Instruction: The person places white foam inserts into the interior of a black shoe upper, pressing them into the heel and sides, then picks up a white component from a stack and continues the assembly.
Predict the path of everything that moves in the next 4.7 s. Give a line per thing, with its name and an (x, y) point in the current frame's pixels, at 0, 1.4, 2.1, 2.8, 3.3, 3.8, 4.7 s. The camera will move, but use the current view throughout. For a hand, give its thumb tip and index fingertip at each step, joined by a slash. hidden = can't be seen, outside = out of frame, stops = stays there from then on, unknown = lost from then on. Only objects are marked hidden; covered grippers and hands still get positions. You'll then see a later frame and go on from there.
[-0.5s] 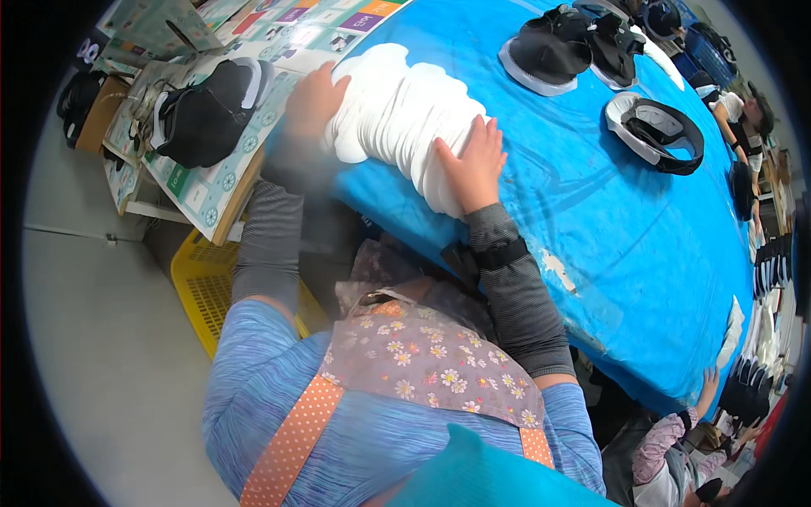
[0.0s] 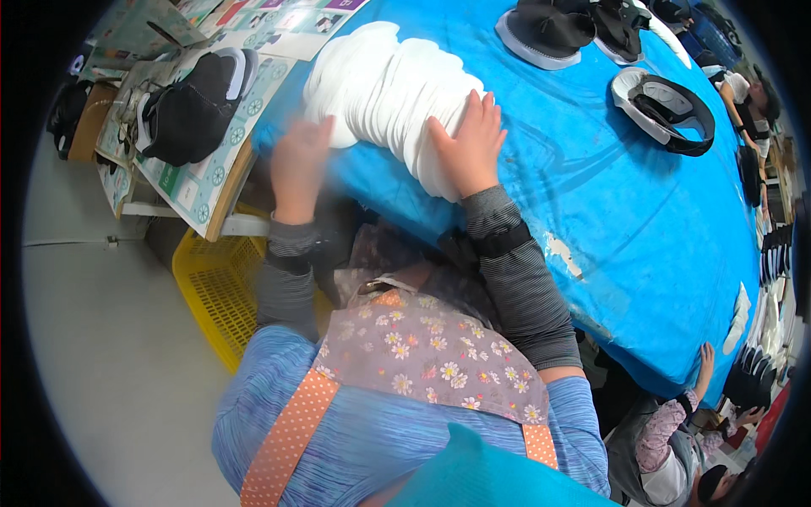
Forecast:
stack of white foam inserts: (395, 101) (394, 105) (394, 103) (410, 97) (418, 96) (429, 97) (425, 97)
white foam insert: hidden hidden hidden hidden (352, 83) (304, 80) (342, 84)
left hand: (332, 121)/(314, 131) (382, 140)/(365, 117) (387, 134)/(384, 111) (338, 105)/(341, 96) (339, 102)/(343, 94) (270, 32)/(266, 22) (325, 92)/(309, 78)

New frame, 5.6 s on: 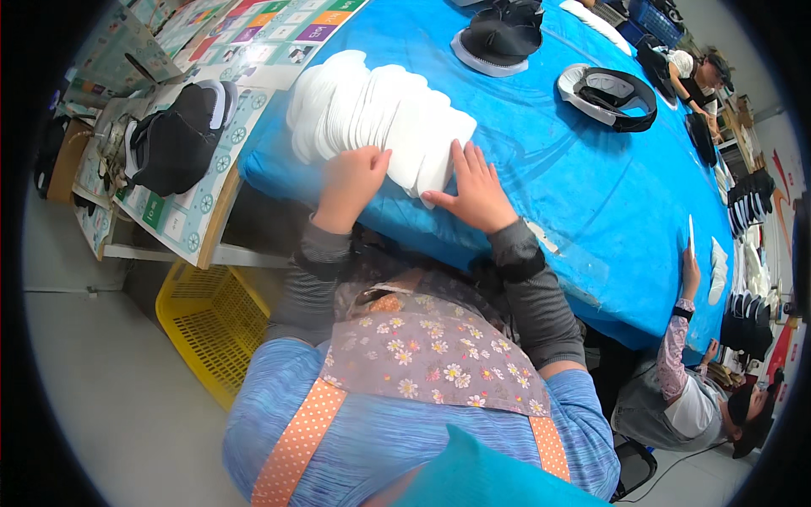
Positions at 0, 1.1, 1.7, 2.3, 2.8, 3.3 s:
stack of white foam inserts: (374, 117) (361, 97) stops
white foam insert: (446, 152) (422, 134) (516, 183) (565, 163) (550, 174) (587, 170)
black and white ring-shaped shoe upper: (607, 98) (607, 98) (607, 98) (607, 98) (641, 135) (639, 351)
left hand: (396, 153)/(373, 170) (349, 150)/(361, 165) (492, 162)/(486, 133) (573, 123)/(560, 92) (616, 130)/(618, 123) (567, 85)/(567, 57)
right hand: (426, 194)/(462, 141) (472, 148)/(477, 112) (529, 222)/(530, 208) (567, 193)/(559, 189) (561, 189)/(550, 185) (593, 199)/(590, 193)

